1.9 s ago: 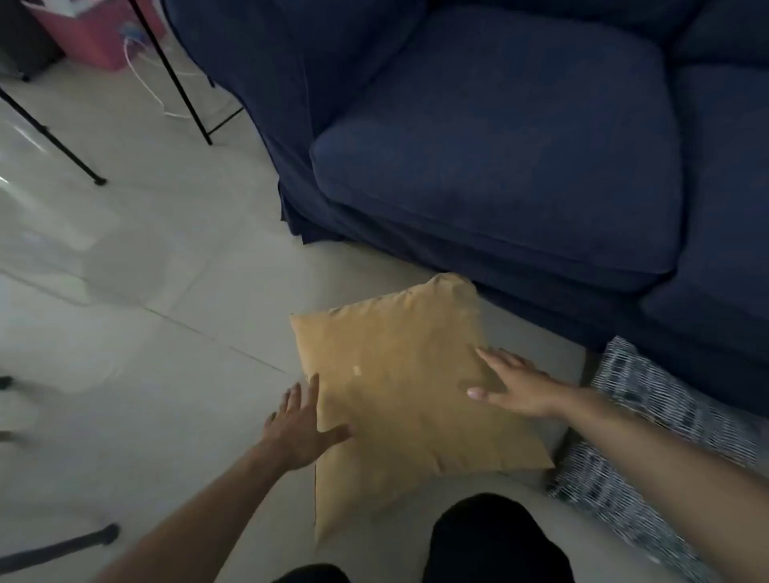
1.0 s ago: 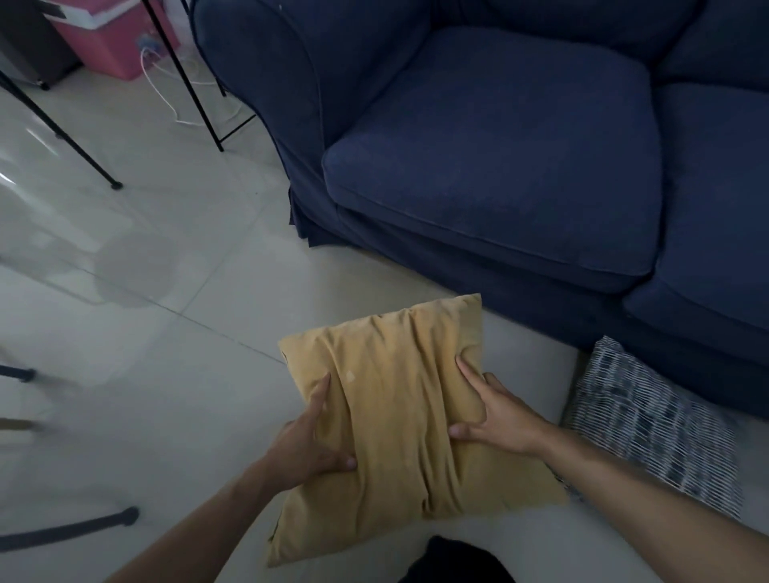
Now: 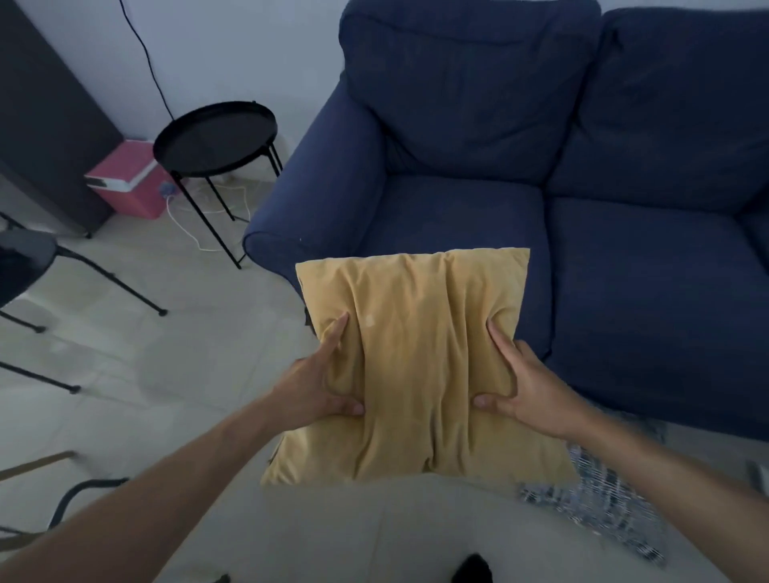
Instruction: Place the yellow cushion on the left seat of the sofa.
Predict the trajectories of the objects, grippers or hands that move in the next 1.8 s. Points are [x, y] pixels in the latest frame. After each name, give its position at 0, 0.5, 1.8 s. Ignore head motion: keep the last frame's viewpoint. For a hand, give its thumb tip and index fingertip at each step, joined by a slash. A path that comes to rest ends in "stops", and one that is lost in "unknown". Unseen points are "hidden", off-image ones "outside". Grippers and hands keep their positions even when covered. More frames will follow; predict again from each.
yellow cushion: [417, 367] [474, 235] [463, 128]
left hand: [371, 409]/[345, 312] [430, 264]/[416, 185] [423, 162]/[418, 106]
right hand: [470, 397]/[492, 314] [511, 270]/[544, 204] [489, 181]/[508, 130]

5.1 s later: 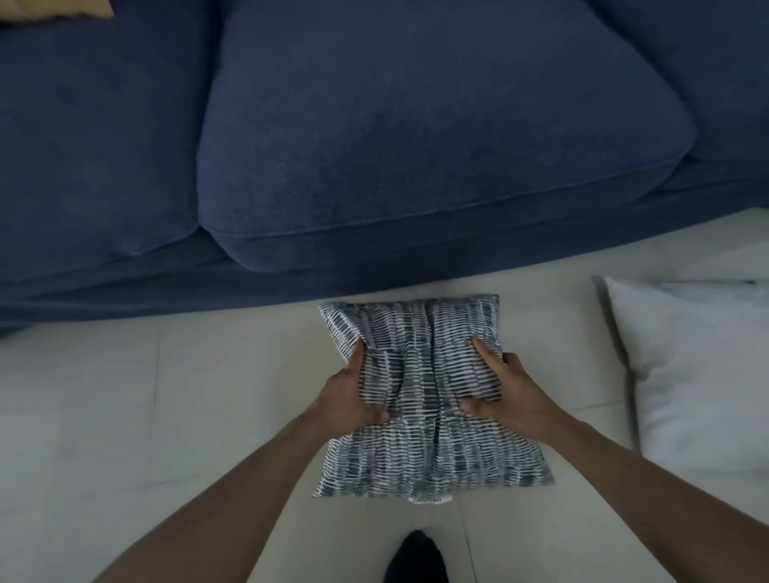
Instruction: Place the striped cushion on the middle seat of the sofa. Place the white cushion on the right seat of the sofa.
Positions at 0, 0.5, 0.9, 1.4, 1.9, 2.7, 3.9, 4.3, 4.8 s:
black and white striped cushion: [427, 399] [423, 484] [385, 385] [349, 62] outside outside outside stops
left hand: [398, 420]/[362, 337] [365, 552]/[303, 376] [184, 492]/[70, 117] outside outside outside outside outside [758, 377]/[711, 293]
right hand: [460, 405]/[475, 337] [496, 536]/[525, 384] [626, 446]/[639, 134] outside outside outside outside outside outside

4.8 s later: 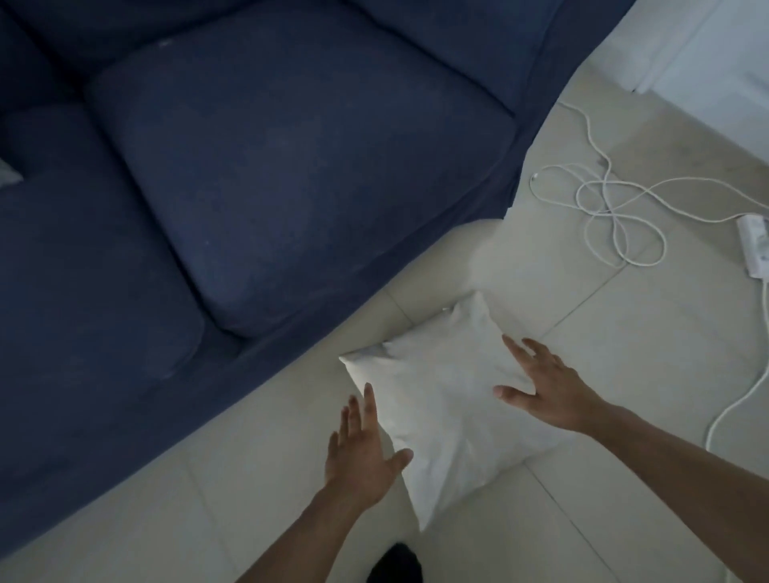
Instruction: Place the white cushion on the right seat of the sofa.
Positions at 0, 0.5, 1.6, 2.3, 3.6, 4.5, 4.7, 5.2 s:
white cushion: [454, 403] [449, 406] [474, 396] [245, 27] outside outside outside outside
left hand: [411, 447]/[361, 384] [437, 449]/[379, 384] [390, 504]/[272, 312] [144, 120]/outside outside outside outside outside
right hand: [494, 388]/[505, 335] [486, 401]/[495, 342] [598, 434]/[596, 244] [334, 14]/outside outside outside outside outside

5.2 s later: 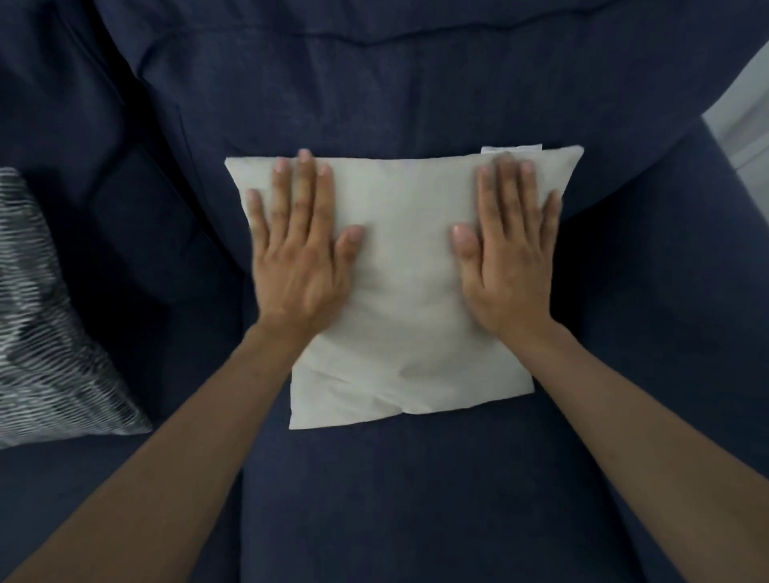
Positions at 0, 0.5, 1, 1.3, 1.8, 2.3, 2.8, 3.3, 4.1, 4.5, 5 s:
white cushion: [406, 286] [406, 286] [406, 286] [406, 286] [406, 286] [406, 286] [406, 286] [402, 300] [411, 299] [421, 308] [421, 308]
left hand: [350, 225]/[314, 172] [358, 277]/[304, 238] [401, 337]/[351, 287] [309, 347]/[247, 301] [381, 376]/[384, 391] [358, 275]/[392, 260] [254, 210]/[235, 173] [299, 200]/[296, 189] [314, 185]/[300, 178] [321, 183]/[323, 145] [186, 256]/[151, 179]
right hand: [466, 223]/[494, 170] [450, 275]/[488, 228] [425, 327]/[461, 283] [529, 331]/[549, 307] [419, 384]/[414, 393] [459, 276]/[440, 236] [498, 216]/[501, 182] [488, 200]/[477, 191] [506, 171]/[493, 172] [473, 185]/[460, 147] [394, 217]/[436, 156]

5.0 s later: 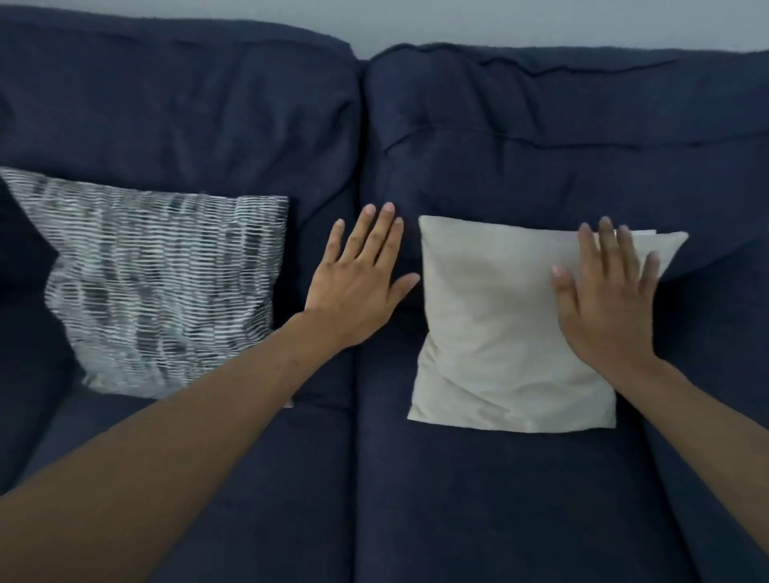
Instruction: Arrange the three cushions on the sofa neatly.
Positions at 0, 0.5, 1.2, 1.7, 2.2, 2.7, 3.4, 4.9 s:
black and white striped cushion: [166, 288] [166, 288] [166, 288] [166, 288] [166, 288] [166, 288] [166, 288] [206, 288]
left hand: [412, 272]/[391, 216] [113, 268]/[89, 198] [126, 243]/[117, 196] [131, 269]/[119, 219] [141, 334]/[128, 285] [155, 378]/[136, 314] [75, 254]/[64, 201] [61, 169]/[64, 174]
right hand: [564, 266]/[593, 228] [274, 244]/[316, 199] [168, 258]/[176, 209] [193, 260]/[203, 216] [202, 330]/[223, 293] [207, 385]/[222, 337] [223, 274]/[239, 225] [240, 196]/[231, 189]

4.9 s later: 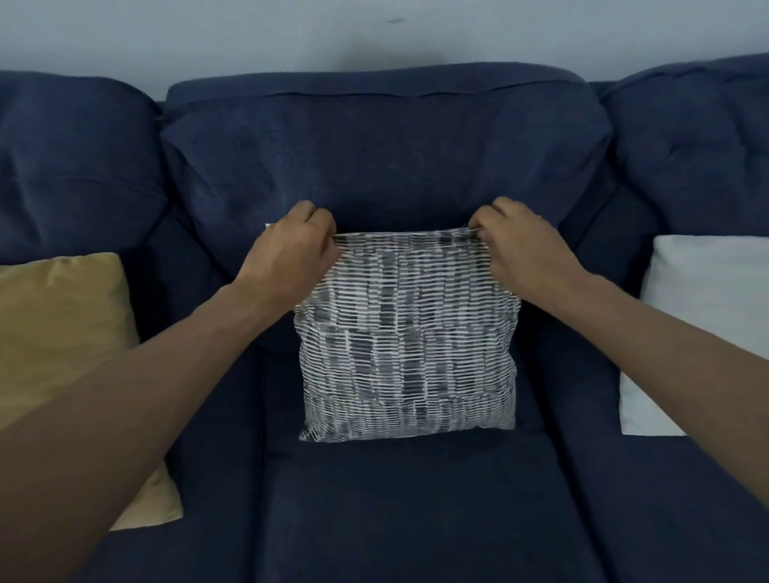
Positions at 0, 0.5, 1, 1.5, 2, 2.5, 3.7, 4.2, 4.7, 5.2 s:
black and white striped cushion: [408, 331] [416, 344] stops
left hand: [325, 237]/[320, 240] [405, 306]/[405, 258] [274, 313]/[258, 255] outside outside outside outside outside outside outside
right hand: [497, 241]/[479, 234] [418, 310]/[415, 262] [394, 291]/[422, 241] [104, 306]/[153, 248] outside outside outside outside outside [52, 524]/[26, 445]

